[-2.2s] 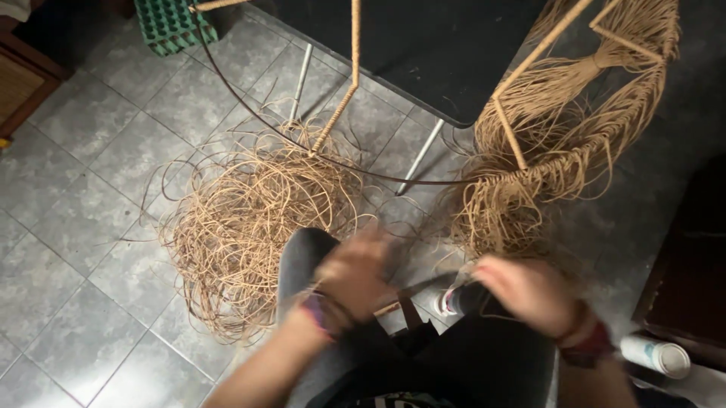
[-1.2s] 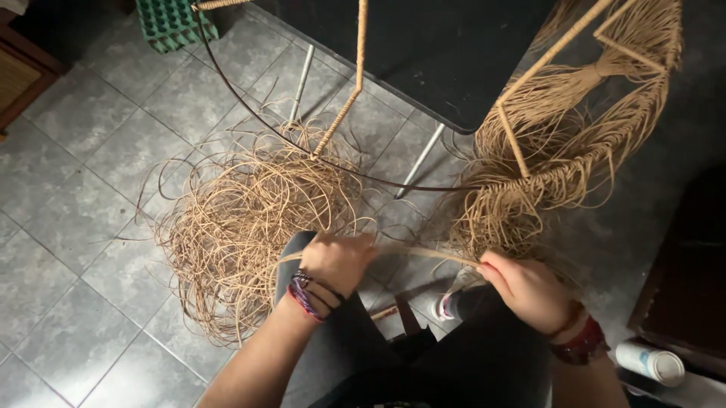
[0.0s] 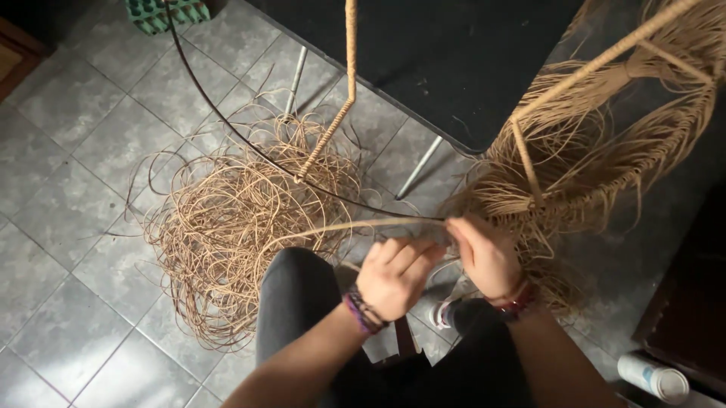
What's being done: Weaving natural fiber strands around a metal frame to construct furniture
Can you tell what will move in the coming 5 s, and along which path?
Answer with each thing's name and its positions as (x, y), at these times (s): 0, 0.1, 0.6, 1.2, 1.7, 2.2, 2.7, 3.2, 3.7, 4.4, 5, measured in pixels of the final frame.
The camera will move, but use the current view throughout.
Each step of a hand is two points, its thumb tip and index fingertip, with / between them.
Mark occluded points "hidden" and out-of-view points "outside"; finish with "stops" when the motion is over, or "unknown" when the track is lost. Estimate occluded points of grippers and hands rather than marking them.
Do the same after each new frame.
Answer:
tan fiber strand: (386, 222) (379, 198) (385, 239) (443, 241) (436, 244) (434, 245) (431, 238) (435, 243) (435, 241) (432, 238) (435, 244)
left hand: (434, 266)/(441, 253) (425, 256)/(429, 224) (425, 259)/(419, 261) (450, 214)/(444, 207) (440, 276)/(432, 267) (424, 275)/(429, 265) (441, 358)/(450, 367) (447, 275)/(454, 283) (450, 296)/(451, 309) (443, 252)/(446, 261) (454, 271)/(437, 255)
right hand: (452, 229)/(444, 221) (440, 210)/(439, 201) (443, 256)/(444, 236) (456, 241)/(457, 236) (443, 251)/(443, 249) (437, 246)/(440, 245) (443, 239)/(442, 242) (444, 252)/(443, 246) (449, 248)/(445, 244) (448, 251)/(449, 245) (451, 254)/(451, 247)

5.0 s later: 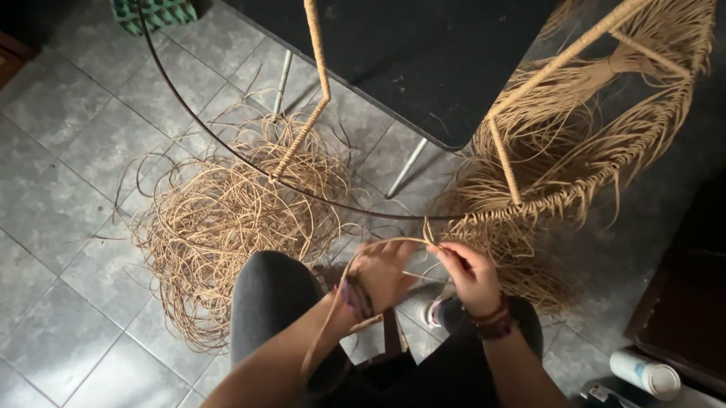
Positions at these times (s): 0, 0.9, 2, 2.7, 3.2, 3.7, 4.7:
tan fiber strand: (422, 241) (409, 245) (398, 236) (432, 266) (471, 242) (494, 251) hidden
partly woven round metal frame: (459, 218) (459, 218) (459, 218) (463, 217) (467, 216) (464, 216) (437, 211)
left hand: (441, 268)/(425, 252) (428, 196)/(420, 195) (420, 195)/(408, 204) (438, 224)/(439, 212) (472, 218)/(473, 228) (461, 217)/(467, 213) (435, 248)/(435, 218)
right hand: (437, 251)/(438, 244) (440, 259)/(430, 260) (436, 265)/(427, 274) (437, 271)/(432, 262) (481, 260)/(474, 282) (557, 277)/(552, 257) (435, 271)/(460, 246)

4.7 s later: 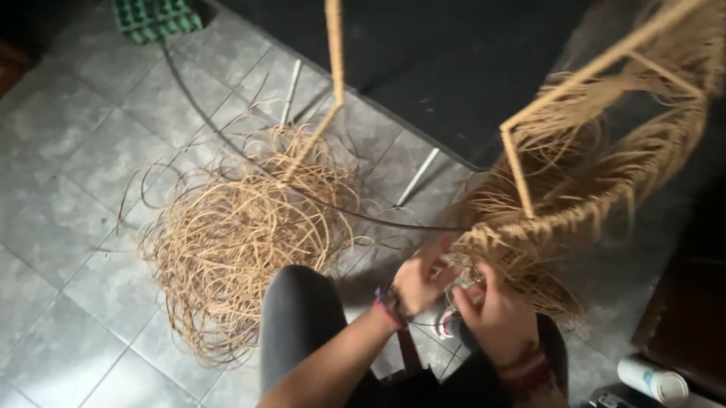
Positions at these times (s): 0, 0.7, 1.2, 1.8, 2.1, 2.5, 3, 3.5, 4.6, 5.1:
tan fiber strand: hidden (315, 246) (260, 235) (342, 251) (329, 266) (348, 280) (312, 247) (370, 285) (445, 301) (461, 331)
left hand: (455, 268)/(453, 238) (280, 245)/(286, 241) (287, 254)/(343, 257) (394, 278)/(398, 275) (418, 326)/(427, 315) (252, 227)/(278, 237) (336, 256)/(349, 269) (425, 318)/(432, 296) (458, 322)/(488, 320) (408, 300)/(427, 319)
right hand: (454, 291)/(478, 265) (332, 225)/(331, 217) (303, 228)/(316, 244) (378, 296)/(378, 286) (358, 275)/(361, 282) (420, 321)/(424, 312) (405, 333)/(405, 316) (433, 304)/(429, 323) (456, 336)/(460, 369) (513, 352)/(497, 349)

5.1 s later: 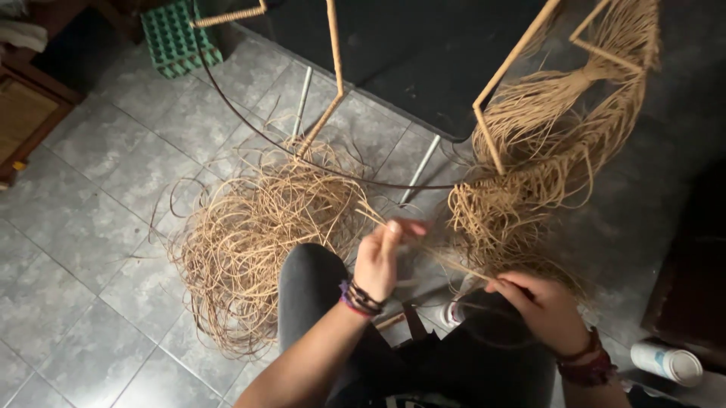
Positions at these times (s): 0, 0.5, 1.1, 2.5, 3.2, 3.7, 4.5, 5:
tan fiber strand: (448, 261) (474, 281) (465, 248) (458, 270) (432, 238) (388, 179) (439, 207) (450, 208)
left hand: (400, 226)/(417, 247) (450, 262)/(447, 254) (426, 240)/(423, 240) (467, 275)/(462, 253) (363, 229)/(361, 222) (409, 230)/(410, 210) (447, 245)/(445, 237) (450, 191)/(443, 184)
right hand: (496, 281)/(484, 284) (519, 285)/(519, 288) (512, 272)/(517, 276) (473, 281)/(472, 272) (509, 266)/(514, 269) (453, 199)/(451, 190) (449, 240)/(441, 228) (454, 217)/(455, 212)

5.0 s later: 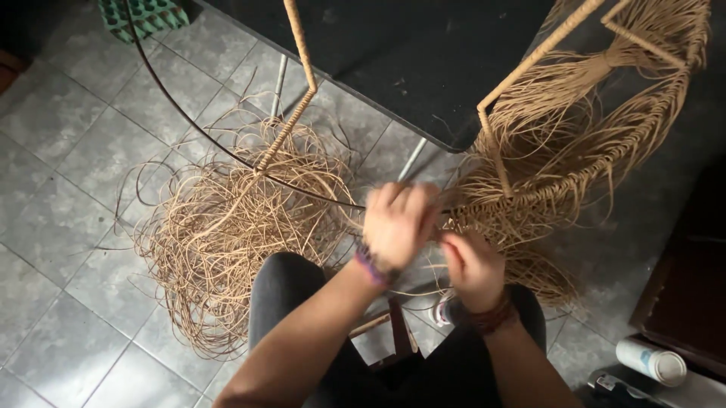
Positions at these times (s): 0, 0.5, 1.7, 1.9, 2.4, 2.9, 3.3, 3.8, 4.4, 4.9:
tan fiber strand: (437, 232) (424, 226) (429, 234) (431, 233) (429, 229) (430, 239) (407, 244) (406, 235) (419, 245) (447, 234)
left hand: (437, 213)/(429, 204) (405, 290)/(412, 307) (446, 279)/(439, 269) (416, 292)/(411, 286) (429, 266)/(425, 262) (431, 240)/(423, 233) (417, 187)/(411, 190) (405, 170)/(402, 180) (413, 315)/(422, 315) (450, 215)/(447, 204)
right hand: (440, 241)/(442, 235) (438, 239)/(436, 236) (431, 240)/(430, 237) (436, 243)/(436, 240) (438, 243)/(439, 239) (438, 246)/(436, 236) (438, 246)/(432, 241) (433, 258)/(426, 265) (423, 256)/(409, 267) (436, 250)/(427, 253)

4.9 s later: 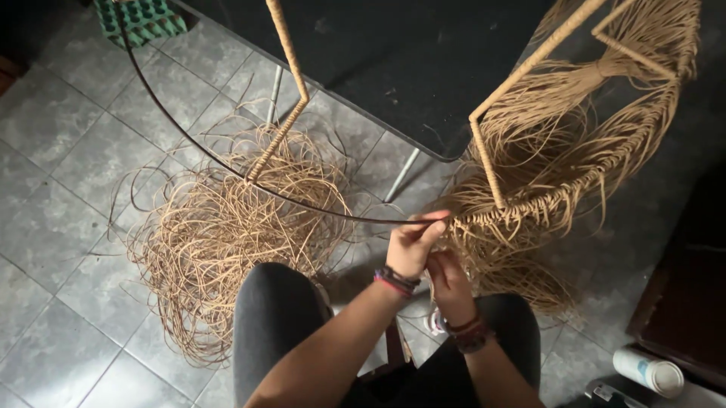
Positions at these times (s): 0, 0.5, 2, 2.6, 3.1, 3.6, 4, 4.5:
tan fiber strand: (442, 244) (496, 253) hidden hidden hidden hidden hidden hidden
tan fiber strand: hidden hidden (286, 207) (313, 277) (252, 276) (310, 273) (258, 265) (312, 311)
partly woven round metal frame: (446, 221) (444, 218) (386, 232) stops
left hand: (445, 225)/(442, 213) (436, 221)/(440, 221) (282, 254)/(312, 252) (222, 235)/(232, 237) (284, 269)/(299, 247) (239, 241)/(251, 243) (214, 244)/(235, 231) (249, 250)/(263, 240)
right hand: (431, 259)/(422, 263) (560, 276)/(563, 269) (294, 213)/(294, 235) (367, 281)/(363, 287) (294, 281)/(304, 280) (349, 292)/(349, 278) (276, 281)/(285, 286) (336, 262)/(331, 262)

